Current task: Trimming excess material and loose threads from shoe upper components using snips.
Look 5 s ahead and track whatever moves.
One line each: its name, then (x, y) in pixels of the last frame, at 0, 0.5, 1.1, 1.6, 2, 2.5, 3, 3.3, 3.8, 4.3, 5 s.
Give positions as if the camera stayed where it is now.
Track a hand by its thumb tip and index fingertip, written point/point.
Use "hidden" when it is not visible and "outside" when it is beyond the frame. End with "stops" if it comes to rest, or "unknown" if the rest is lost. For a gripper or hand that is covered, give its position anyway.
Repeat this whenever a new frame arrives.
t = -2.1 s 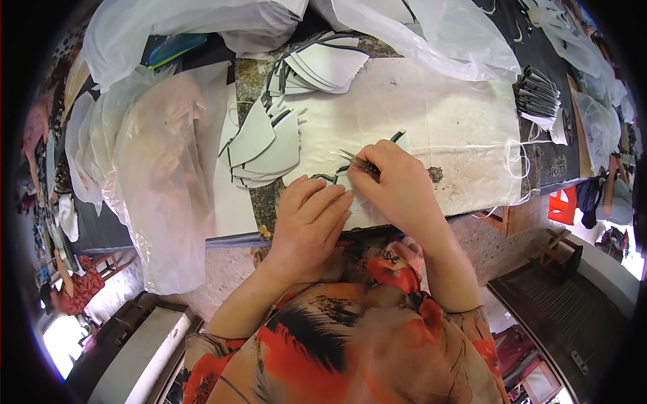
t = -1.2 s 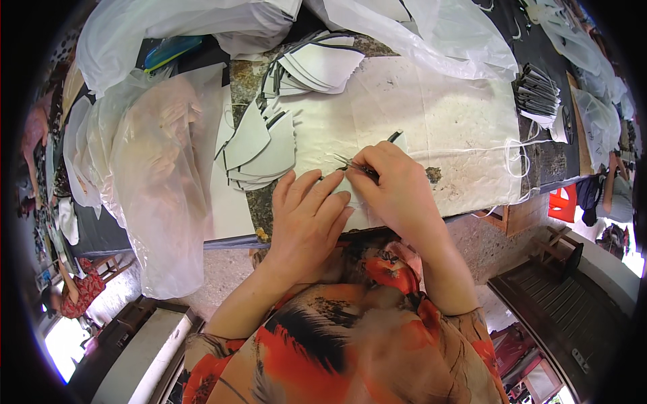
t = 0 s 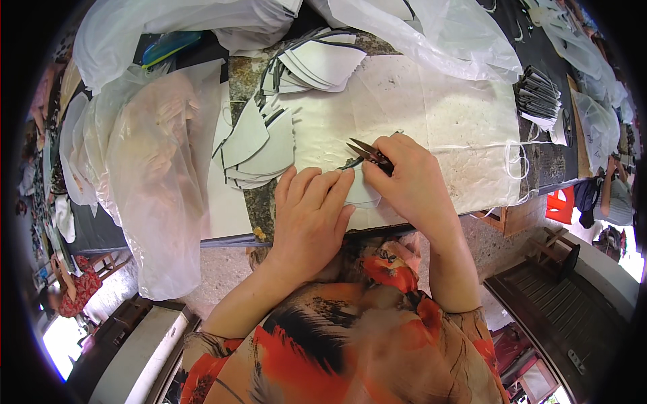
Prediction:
black thread snips: (374, 156) (383, 147) (388, 138) (392, 132) (391, 131) (389, 132) (408, 143) (416, 147) (420, 152) (424, 158) (405, 187)
white shoe upper piece with black trim: (360, 188) (363, 185) (369, 179) (376, 176) (375, 174) (364, 175) (366, 181) (369, 183) (371, 195) (370, 202) (342, 206)
thin white tape strip: (495, 146) (498, 140) (503, 136) (503, 135) (505, 136) (505, 138) (511, 147) (511, 147) (514, 149) (516, 150) (503, 145)
left hand: (345, 209)/(350, 172) (348, 209)/(352, 172) (351, 208)/(358, 168) (356, 207)/(367, 161) (354, 206)/(366, 159) (364, 198)/(355, 157) (365, 200)/(354, 162) (358, 187)/(353, 174) (353, 197)/(355, 184) (352, 197)/(365, 172) (367, 175)/(372, 168)
right hand: (372, 161)/(376, 155) (380, 154)/(384, 149) (382, 148)/(391, 140) (386, 142)/(392, 132) (386, 141)/(393, 130) (389, 140)/(393, 134) (392, 160)/(392, 156) (396, 164)/(396, 157) (397, 172)/(398, 167) (400, 179)/(401, 172) (407, 192)/(394, 176)

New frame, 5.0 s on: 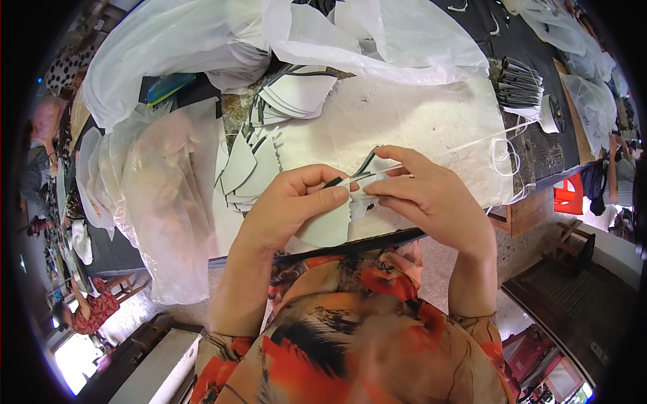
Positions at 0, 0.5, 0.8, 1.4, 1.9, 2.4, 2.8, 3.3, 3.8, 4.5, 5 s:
black thread snips: (382, 197) (377, 181) (375, 176) (367, 187) (367, 186) (364, 187) (360, 188) (391, 187) (391, 185) (390, 178) (397, 173)
white shoe upper piece with black trim: (326, 220) (329, 223) (338, 226) (334, 227) (342, 232) (344, 228) (342, 228) (342, 230) (343, 231) (340, 216) (356, 194)
left hand: (345, 190)/(351, 183) (342, 194)/(347, 176) (350, 196)/(356, 180) (343, 194)/(346, 179) (351, 202)/(357, 182) (351, 200)/(353, 188) (350, 200)/(352, 189) (352, 206)/(352, 197) (353, 206)/(351, 197) (339, 202)/(341, 200) (244, 149)/(238, 136)
right hand: (384, 202)/(371, 188) (379, 188)/(371, 176) (380, 178)/(373, 179) (371, 195)/(373, 187) (377, 188)/(371, 194) (372, 188)/(366, 192) (367, 188)/(363, 197) (359, 197)/(364, 191) (359, 193)/(367, 190) (364, 185)/(364, 188) (374, 180)/(370, 183)

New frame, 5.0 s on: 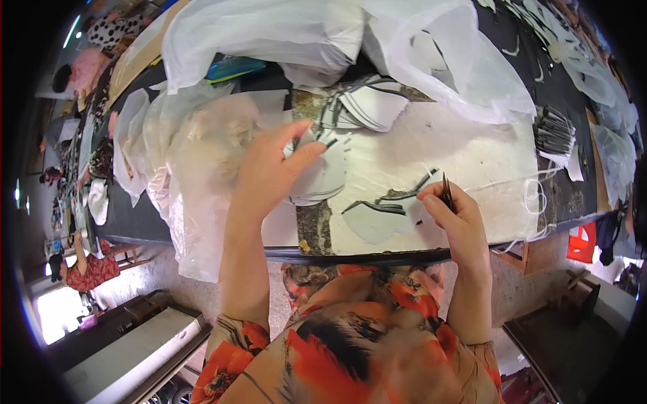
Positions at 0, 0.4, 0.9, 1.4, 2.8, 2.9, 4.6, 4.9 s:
black thread snips: (448, 195) (437, 227) (423, 244) (441, 236) (416, 193) (416, 193) (431, 196) (434, 195)
white shoe upper piece with black trim: (304, 146) (382, 222) (384, 238) (379, 222) (395, 216) (395, 216) (404, 216) (408, 216)
thin white tape strip: (521, 179) (516, 187) (513, 196) (502, 199) (504, 189) (504, 189) (512, 189) (513, 188)
left hand: (315, 145)/(309, 131) (380, 218)/(386, 192) (399, 223)/(399, 225) (363, 241)/(370, 224) (384, 234)/(388, 213) (384, 234)/(388, 213) (384, 227)/(396, 201) (380, 228)/(400, 202)
right hand: (428, 197)/(422, 200) (428, 228)/(414, 222) (410, 244)/(401, 237) (414, 241)/(413, 238) (407, 200)/(413, 199) (407, 199)/(413, 199) (425, 201)/(433, 197) (429, 197)/(437, 195)

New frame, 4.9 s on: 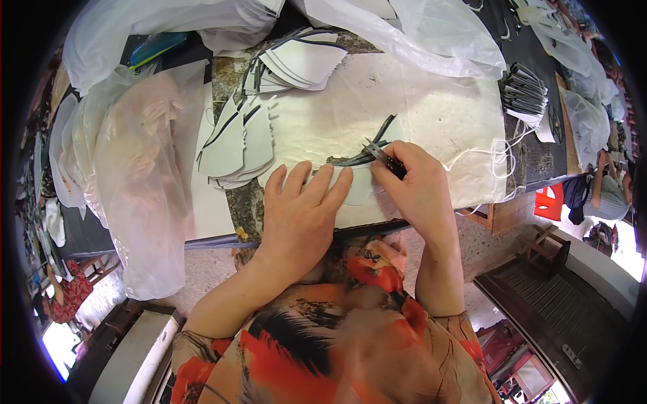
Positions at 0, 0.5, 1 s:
black thread snips: (385, 160) (399, 154) (401, 152)
white shoe upper piece with black trim: (357, 186) (366, 182) (369, 180)
left hand: (325, 203)/(346, 171) (329, 201)/(355, 169) (333, 199)/(362, 166)
right hand: (379, 163)/(389, 159) (391, 159)/(399, 157) (392, 158)/(397, 157)

